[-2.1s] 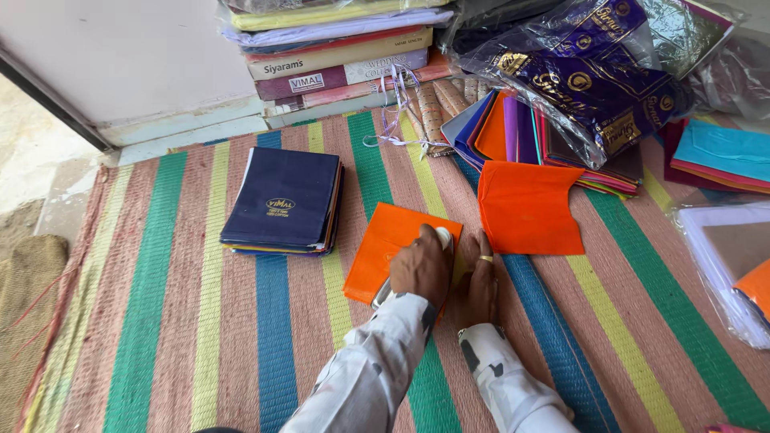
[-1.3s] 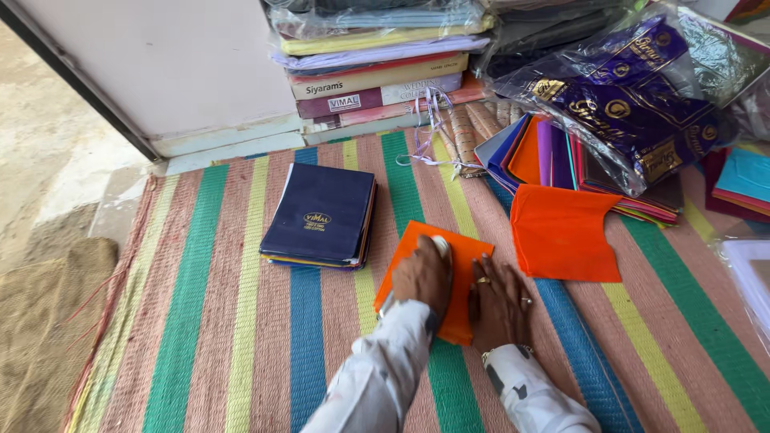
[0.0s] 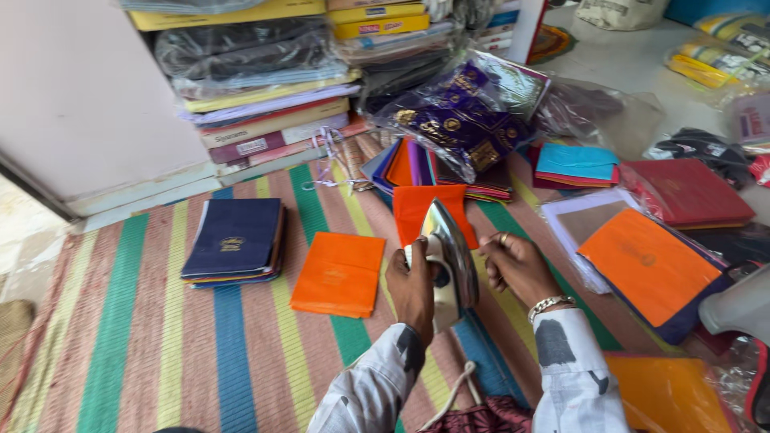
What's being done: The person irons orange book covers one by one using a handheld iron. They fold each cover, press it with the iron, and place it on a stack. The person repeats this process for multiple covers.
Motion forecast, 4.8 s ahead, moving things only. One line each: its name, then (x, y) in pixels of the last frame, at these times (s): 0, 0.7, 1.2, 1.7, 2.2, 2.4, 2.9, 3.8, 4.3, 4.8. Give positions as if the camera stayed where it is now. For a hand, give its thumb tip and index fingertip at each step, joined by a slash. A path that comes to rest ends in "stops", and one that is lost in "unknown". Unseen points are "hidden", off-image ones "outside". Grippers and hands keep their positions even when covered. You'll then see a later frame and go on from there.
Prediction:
white electric iron: (443, 265) (505, 232) (497, 248) stops
orange book cover with gold logo: (339, 274) (339, 274) (339, 274) (341, 274) (339, 278) (353, 290) (354, 290) (347, 303) (276, 273) (218, 250)
left hand: (418, 238)/(428, 250) (501, 260)/(490, 246) (369, 271)/(366, 269) (319, 288)/(293, 275) (326, 262)/(320, 244) (330, 266)/(335, 252) (312, 251)/(315, 230) (307, 280)/(310, 276) (225, 277)/(222, 266) (180, 252)/(157, 237)
right hand: (487, 242)/(484, 257) (471, 253)/(471, 242) (389, 271)/(382, 254) (367, 304)/(364, 283) (392, 263)/(413, 229) (395, 263)/(380, 258) (404, 258)/(384, 254) (387, 278)/(381, 266) (330, 263)/(333, 247) (252, 251)/(255, 232)

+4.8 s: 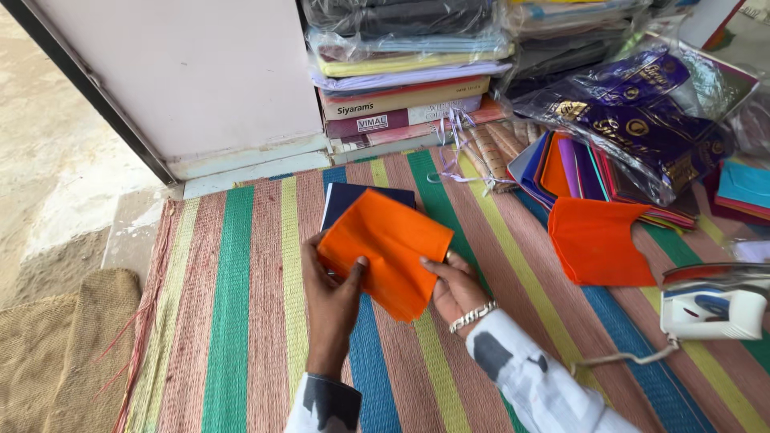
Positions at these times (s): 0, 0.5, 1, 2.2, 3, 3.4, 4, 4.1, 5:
orange book cover with gold logo: (385, 253) (367, 227) (369, 222) (386, 227) stops
plain red-orange book cover: (598, 242) (598, 242) (598, 242) (598, 242) (598, 242) (609, 240) (674, 252) (669, 245) (666, 283)
left hand: (363, 255)/(334, 232) (326, 247)/(317, 243) (333, 251)/(316, 244) (512, 269)/(500, 246) (626, 265)/(611, 251) (581, 264)/(562, 261) (664, 235)/(655, 239) (649, 237)/(648, 239) (726, 335)/(667, 296)
right hand: (426, 260)/(424, 236) (408, 233)/(417, 196) (404, 229)/(407, 197) (497, 276)/(504, 235) (648, 298)/(628, 280) (653, 293)/(640, 276) (691, 290)/(666, 267) (683, 295)/(659, 273) (704, 292)/(677, 298)

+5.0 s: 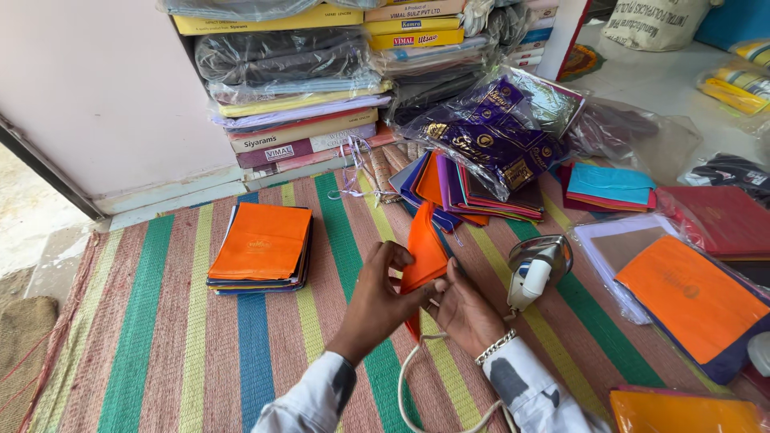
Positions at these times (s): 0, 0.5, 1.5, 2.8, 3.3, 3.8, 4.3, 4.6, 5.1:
white electric iron: (537, 271) (537, 271) (537, 271) (537, 271) (537, 271) (537, 271) (537, 271) (532, 272) (445, 229)
plain red-orange book cover: (422, 256) (379, 269) (382, 257) (364, 294) (366, 305) (365, 299) stops
left hand: (434, 286)/(405, 263) (305, 234)/(307, 230) (355, 218)/(362, 222) (345, 284)/(309, 264) (359, 339)/(335, 297) (398, 337)/(382, 288) (543, 307)/(513, 280) (553, 287)/(532, 281) (446, 219)/(452, 230)
right hand: (456, 261)/(443, 269) (465, 266)/(448, 262) (424, 270)/(446, 219) (398, 331)/(405, 291) (389, 340)/(391, 313) (392, 324)/(391, 303) (435, 278)/(430, 263) (432, 282)/(424, 264) (517, 257)/(480, 246)

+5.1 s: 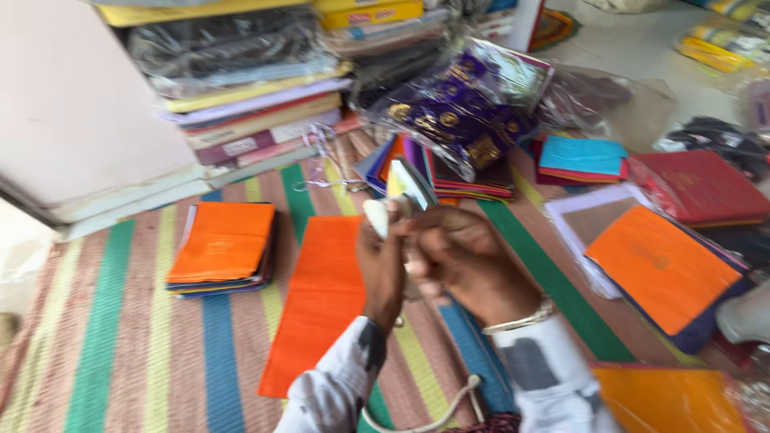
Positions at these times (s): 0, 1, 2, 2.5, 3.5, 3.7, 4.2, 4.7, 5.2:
white electric iron: (403, 216) (311, 274) (318, 238) (328, 276) (354, 241) (358, 254) (360, 245) (325, 308) (300, 310)
left hand: (390, 207)/(400, 219) (313, 235)/(301, 246) (318, 206)/(308, 216) (328, 241)/(315, 250) (353, 208)/(343, 216) (355, 225)/(348, 228) (357, 214)/(352, 221) (330, 272)/(315, 282) (299, 273)/(286, 280)
right hand: (443, 245)/(410, 236) (355, 280)/(363, 249) (351, 274)/(359, 240) (352, 277)/(360, 243) (370, 268)/(377, 237) (372, 266)/(379, 235) (378, 270)/(376, 239) (357, 273)/(361, 246) (355, 276)/(359, 250)

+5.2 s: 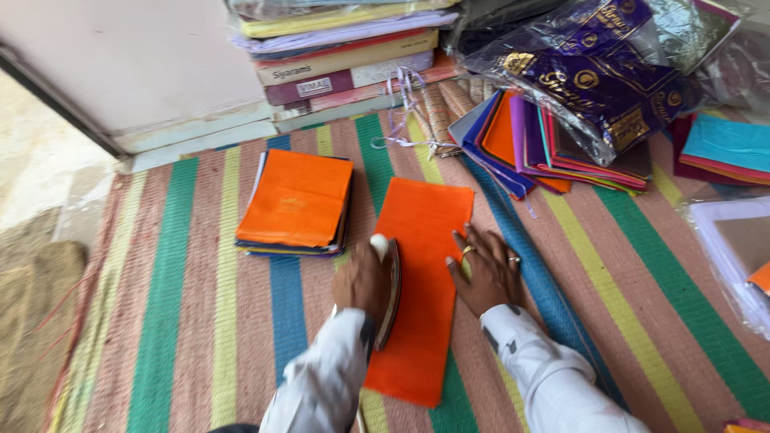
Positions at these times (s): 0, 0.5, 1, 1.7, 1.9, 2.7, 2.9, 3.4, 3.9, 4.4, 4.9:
white electric iron: (379, 289) (380, 261) (374, 333) (397, 324) (401, 330) (417, 345) (420, 322) (397, 317) (365, 312) (380, 279) (420, 348)
left hand: (389, 251)/(371, 256) (391, 227)/(372, 234) (388, 298)/(367, 300) (420, 285)/(398, 295) (420, 298)/(400, 303) (449, 319)/(426, 327) (447, 295)/(430, 299) (409, 283)/(393, 289) (377, 272)/(358, 275) (396, 237)/(375, 247) (444, 320)/(420, 318)
right hand: (450, 262)/(456, 231) (451, 258)/(457, 228) (447, 283)/(451, 247) (458, 296)/(463, 258) (460, 293)/(464, 258) (478, 286)/(470, 254) (479, 282)/(475, 252) (447, 300)/(453, 260) (447, 300)/(452, 258) (447, 298)/(453, 255) (464, 291)/(464, 255)

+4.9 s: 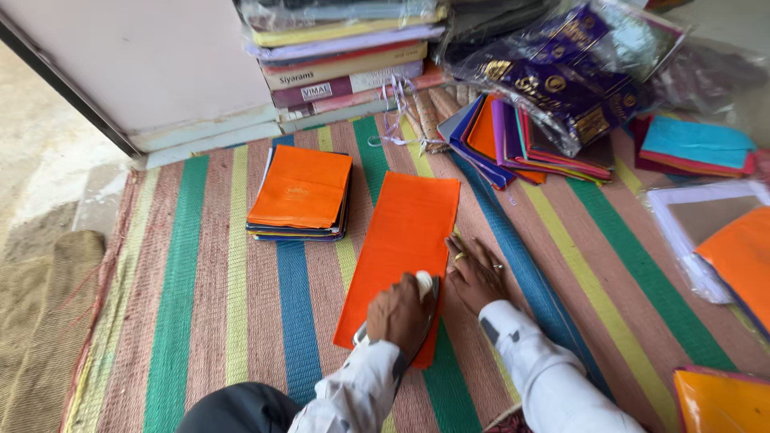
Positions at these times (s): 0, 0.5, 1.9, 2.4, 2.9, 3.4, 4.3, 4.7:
white electric iron: (411, 315) (479, 305) (389, 266) (331, 290) (326, 283) (318, 280) (536, 245) (595, 210)
plain red-orange book cover: (398, 260) (398, 260) (398, 260) (398, 260) (405, 268) (404, 271) (418, 265) (418, 265)
left hand: (433, 290)/(412, 290) (489, 272)/(460, 286) (368, 243)/(373, 257) (309, 277)/(316, 287) (303, 262)/(313, 278) (298, 262)/(306, 284) (504, 231)/(514, 235) (607, 217)/(586, 219)
right hand: (451, 272)/(451, 240) (534, 287)/(528, 271) (464, 315)/(464, 309) (431, 328)/(452, 329) (444, 308)/(449, 308) (448, 305)/(462, 288) (629, 230)/(617, 224) (684, 218)/(672, 215)

